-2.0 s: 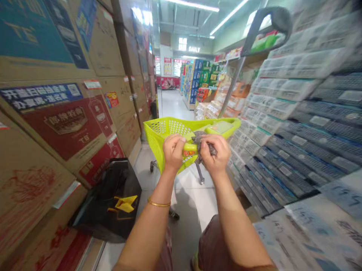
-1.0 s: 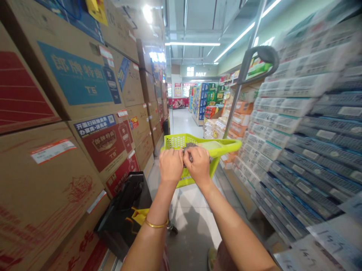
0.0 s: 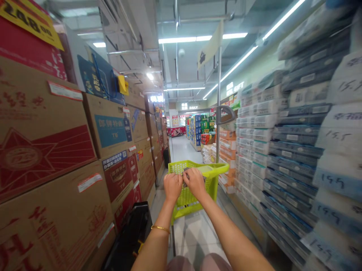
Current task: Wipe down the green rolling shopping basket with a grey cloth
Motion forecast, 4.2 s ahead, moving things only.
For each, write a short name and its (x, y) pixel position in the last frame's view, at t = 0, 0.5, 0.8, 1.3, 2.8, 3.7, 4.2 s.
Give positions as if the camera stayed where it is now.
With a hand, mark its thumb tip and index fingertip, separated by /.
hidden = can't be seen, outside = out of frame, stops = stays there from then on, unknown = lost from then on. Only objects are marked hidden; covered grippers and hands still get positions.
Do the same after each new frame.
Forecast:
green rolling shopping basket: (192, 187) (194, 185) (195, 184) (192, 180) (190, 176) stops
grey cloth: (186, 175) (200, 171) (186, 175) (200, 172) (189, 174) (202, 171) (186, 175)
right hand: (185, 173)/(185, 176) (198, 167)/(198, 171) (184, 174)/(185, 176) (199, 169)/(198, 172) (190, 176)/(189, 171) (200, 171)/(201, 169) (184, 176)/(184, 171)

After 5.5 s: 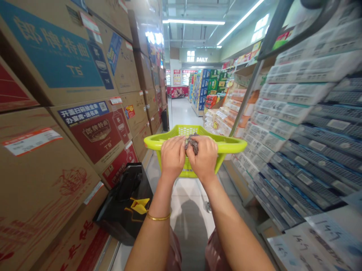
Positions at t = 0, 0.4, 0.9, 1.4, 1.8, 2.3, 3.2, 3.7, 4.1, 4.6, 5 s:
grey cloth: (192, 144) (217, 141) (195, 143) (210, 142) (194, 144) (210, 143) (215, 142) (197, 143) (215, 142) (202, 146) (198, 148)
right hand: (190, 145)/(191, 140) (216, 140)/(217, 138) (194, 143)/(195, 139) (207, 141)/(208, 138) (193, 146)/(194, 141) (208, 142)/(209, 138) (215, 142)/(216, 138) (195, 146)/(196, 139) (215, 143)/(216, 139) (201, 146)/(203, 142) (197, 151)/(199, 144)

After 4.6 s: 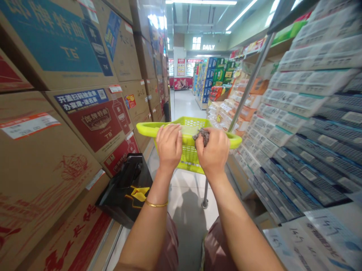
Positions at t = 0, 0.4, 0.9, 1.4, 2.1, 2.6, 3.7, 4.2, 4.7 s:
grey cloth: (202, 136) (198, 139) (222, 137) (208, 136) (197, 137) (228, 135) (233, 134) (200, 136) (229, 134)
left hand: (181, 135)/(184, 129) (187, 137)/(191, 134) (191, 135)/(194, 134) (192, 135)/(194, 133) (193, 135)/(194, 134) (193, 135)/(195, 134) (194, 134)/(196, 134) (192, 134)/(194, 134) (196, 134)/(196, 137)
right hand: (200, 136)/(203, 132) (197, 141)/(199, 134) (220, 136)/(221, 132) (205, 137)/(208, 132) (196, 139)/(198, 132) (228, 134)/(230, 130) (234, 132)/(236, 129) (198, 136)/(199, 132) (230, 131)/(231, 129)

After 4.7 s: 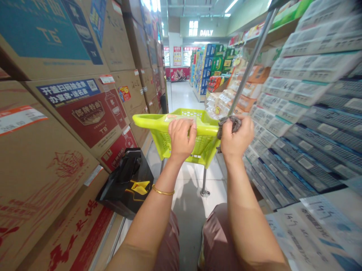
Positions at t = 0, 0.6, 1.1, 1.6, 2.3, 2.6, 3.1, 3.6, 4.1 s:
grey cloth: (229, 125) (212, 126) (224, 127) (201, 132) (202, 138) (210, 134) (198, 136) (202, 136) (196, 135)
left hand: (195, 125)/(195, 129) (195, 125)/(194, 128) (190, 123)/(189, 128) (176, 124)/(178, 122) (196, 133)/(195, 131) (197, 132)/(195, 133) (191, 130)/(193, 134) (192, 130)/(193, 135) (189, 129)/(192, 135)
right hand: (230, 121)/(231, 120) (211, 126)/(212, 123) (224, 124)/(223, 122) (198, 129)/(201, 126) (204, 135)/(203, 130) (215, 130)/(211, 126) (197, 133)/(196, 130) (203, 136)/(202, 133) (193, 133)/(195, 131)

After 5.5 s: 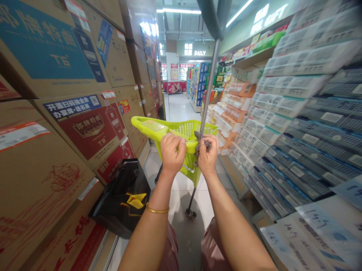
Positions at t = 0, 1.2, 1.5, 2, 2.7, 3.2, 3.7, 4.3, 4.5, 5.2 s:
green rolling shopping basket: (182, 146) (181, 148) (181, 148) (185, 149) (185, 151) (186, 151) (188, 149) (188, 149) (190, 147) (194, 150)
grey cloth: (202, 145) (187, 148) (185, 148) (188, 149) (189, 144) (183, 149) (185, 149) (184, 148) (185, 136) (182, 126)
left hand: (184, 140)/(186, 146) (167, 138)/(167, 147) (176, 144)/(178, 144) (172, 142)/(172, 146) (177, 146)/(176, 143) (183, 150)/(178, 144) (184, 150)/(179, 145) (176, 144)/(177, 139) (169, 119)/(169, 112) (176, 78)/(177, 73)
right hand: (203, 142)/(202, 142) (185, 151)/(186, 147) (182, 150)/(184, 144) (186, 151)/(187, 147) (190, 143)/(190, 138) (198, 141)/(195, 133) (206, 139)/(209, 142) (182, 151)/(185, 142) (186, 135)/(193, 126) (178, 121)/(178, 117)

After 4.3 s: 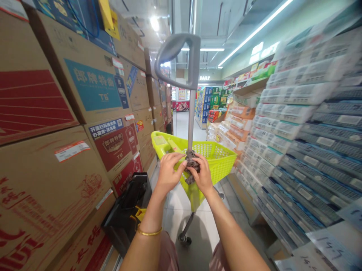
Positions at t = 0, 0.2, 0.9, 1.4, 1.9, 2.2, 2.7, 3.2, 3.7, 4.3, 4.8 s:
green rolling shopping basket: (195, 166) (197, 164) (200, 167) (195, 173) (196, 168) (196, 169) (196, 169) (198, 169) (199, 172) (198, 170) (196, 169)
grey cloth: (192, 164) (193, 154) (190, 146) (189, 113) (186, 144) (185, 149) (187, 125) (188, 156) (189, 102) (188, 135) (184, 110)
left hand: (185, 161)/(186, 156) (181, 142)/(181, 136) (187, 113)/(187, 109) (183, 112)/(186, 110) (182, 115)/(184, 108) (183, 118)/(183, 113) (179, 130)/(185, 118) (183, 140)/(185, 133) (182, 112)/(183, 103) (182, 131)/(184, 124) (179, 141)/(181, 129)
right hand: (190, 167)/(192, 159) (193, 154)/(199, 147) (187, 142)/(187, 139) (195, 100)/(190, 102) (187, 132)/(183, 132) (189, 134)/(185, 136) (191, 111)/(188, 116) (188, 147)/(187, 149) (187, 95)/(189, 99) (187, 123)/(186, 124) (186, 96)/(187, 100)

